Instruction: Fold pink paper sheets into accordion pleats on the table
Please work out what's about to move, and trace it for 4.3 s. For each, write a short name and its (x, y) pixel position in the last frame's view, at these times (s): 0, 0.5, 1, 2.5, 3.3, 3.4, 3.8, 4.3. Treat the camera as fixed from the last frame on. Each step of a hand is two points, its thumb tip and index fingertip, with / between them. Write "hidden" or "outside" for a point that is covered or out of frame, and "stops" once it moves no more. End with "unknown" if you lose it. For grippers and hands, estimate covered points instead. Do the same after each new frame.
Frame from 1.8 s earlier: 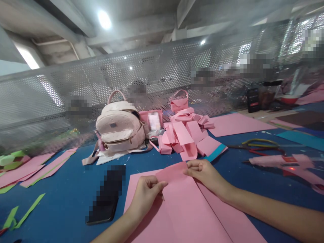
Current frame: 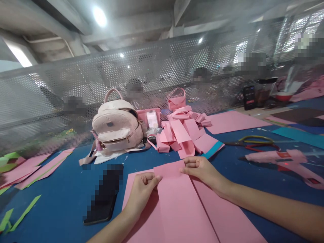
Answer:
pink paper strip: (181, 206) (180, 208) (179, 204) (172, 202) (155, 190) (150, 185) (145, 169) (162, 171)
left hand: (163, 173)/(150, 188) (166, 175)/(152, 190) (165, 174)/(150, 189) (148, 159)/(141, 173) (123, 144)/(118, 156) (120, 142)/(117, 153) (108, 138)/(106, 151) (106, 148)/(93, 128)
right hand: (179, 172)/(183, 167) (180, 170)/(183, 171) (181, 165)/(186, 169) (178, 187)/(194, 194) (175, 195)/(196, 195) (175, 193)/(195, 198) (178, 178)/(194, 189) (198, 168)/(191, 168)

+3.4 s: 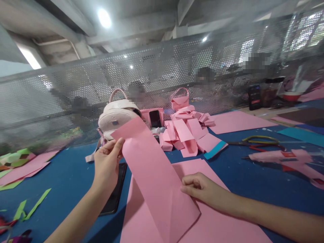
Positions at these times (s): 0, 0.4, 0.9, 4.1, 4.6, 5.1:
pink paper strip: (155, 179) (150, 164) (166, 166) (180, 187) (179, 178) (180, 173)
left hand: (127, 138)/(123, 149) (116, 135)/(114, 146) (115, 143)/(102, 125) outside/(200, 238) (185, 224)/(195, 206) (183, 221)/(192, 197)
right hand: (178, 187)/(197, 192) (181, 173)/(196, 185) (200, 164)/(194, 165) (191, 178)/(186, 169) (185, 166)/(186, 163) (207, 163)/(202, 167)

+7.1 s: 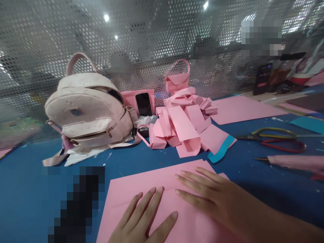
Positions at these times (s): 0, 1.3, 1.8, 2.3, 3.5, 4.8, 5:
pink paper strip: (172, 199) (164, 216) (161, 211) (160, 213) (159, 212) (166, 216) (163, 226)
left hand: (164, 233)/(178, 213) outside/(159, 226) unknown
right hand: (202, 208)/(177, 195) outside/(174, 215) outside/(170, 208) outside/(171, 208) outside/(171, 210) outside/(169, 213) outside/(159, 215)

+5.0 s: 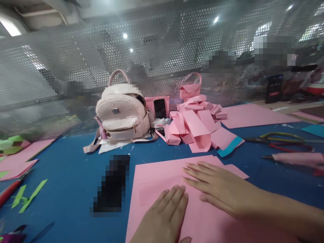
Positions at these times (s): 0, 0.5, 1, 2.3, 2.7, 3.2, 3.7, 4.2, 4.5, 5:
pink paper strip: (185, 186) (186, 187) (183, 185) (197, 188) (201, 191) (213, 195) (206, 191) (201, 203) (205, 217) (207, 227)
left hand: (187, 238)/(190, 195) outside/(187, 201) outside/(188, 202) (177, 242)/(194, 203) outside/(198, 209) (191, 212)/(197, 220) (168, 210)/(164, 195) (159, 204)/(159, 212) (159, 213)/(166, 213) outside/(192, 231)
right hand: (199, 197)/(182, 180) (177, 195)/(164, 181) (142, 204)/(131, 190) (234, 185)/(219, 172) (251, 184)/(235, 174) (249, 195)/(235, 185) (244, 201)/(222, 178) (253, 195)/(245, 200) (258, 201)/(250, 213) outside/(227, 219)

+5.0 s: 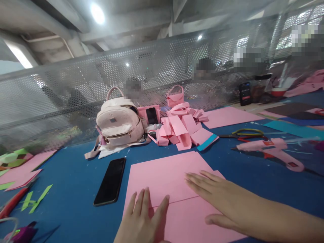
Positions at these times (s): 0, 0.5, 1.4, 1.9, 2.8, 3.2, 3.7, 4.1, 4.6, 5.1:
pink paper strip: (177, 192) (172, 189) (164, 179) (164, 170) (150, 188) (166, 183) (175, 181) (171, 180) (171, 188) (173, 198)
left hand: (166, 240)/(167, 196) (168, 208)/(168, 190) (154, 182)/(161, 178) (140, 165)/(144, 169) (142, 186)/(141, 196) (143, 184)/(143, 194) (157, 179)/(155, 190) (153, 184)/(152, 190) (149, 193)/(150, 195) (150, 208)/(160, 197)
right hand: (207, 219)/(187, 182) (179, 204)/(163, 181) (178, 179)/(166, 180) (182, 163)/(191, 173) (157, 184)/(163, 194) (194, 173)/(205, 184) (194, 190)/(184, 180) (193, 174)/(190, 177) (197, 175)/(192, 182) (198, 198)/(176, 189)

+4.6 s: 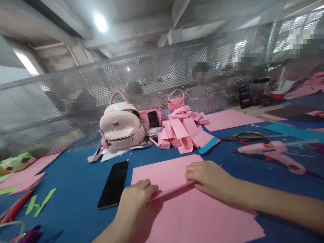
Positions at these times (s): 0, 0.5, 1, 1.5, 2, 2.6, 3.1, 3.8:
pink paper strip: (173, 191) (175, 201) (171, 176) (170, 173) (170, 172) (171, 173) (171, 175) (171, 170)
left hand: (152, 196)/(153, 199) (153, 211)/(163, 200) (152, 173)/(157, 178) (157, 184)/(167, 173) (157, 197)/(153, 169) (146, 208)/(144, 180) (178, 200)/(171, 174) (169, 210)/(161, 176)
right hand: (199, 178)/(194, 185) (199, 201)/(178, 192) (179, 167)/(183, 172) (170, 186)/(162, 169) (194, 183)/(187, 161) (204, 187)/(196, 165) (176, 200)/(169, 171) (191, 187)/(184, 163)

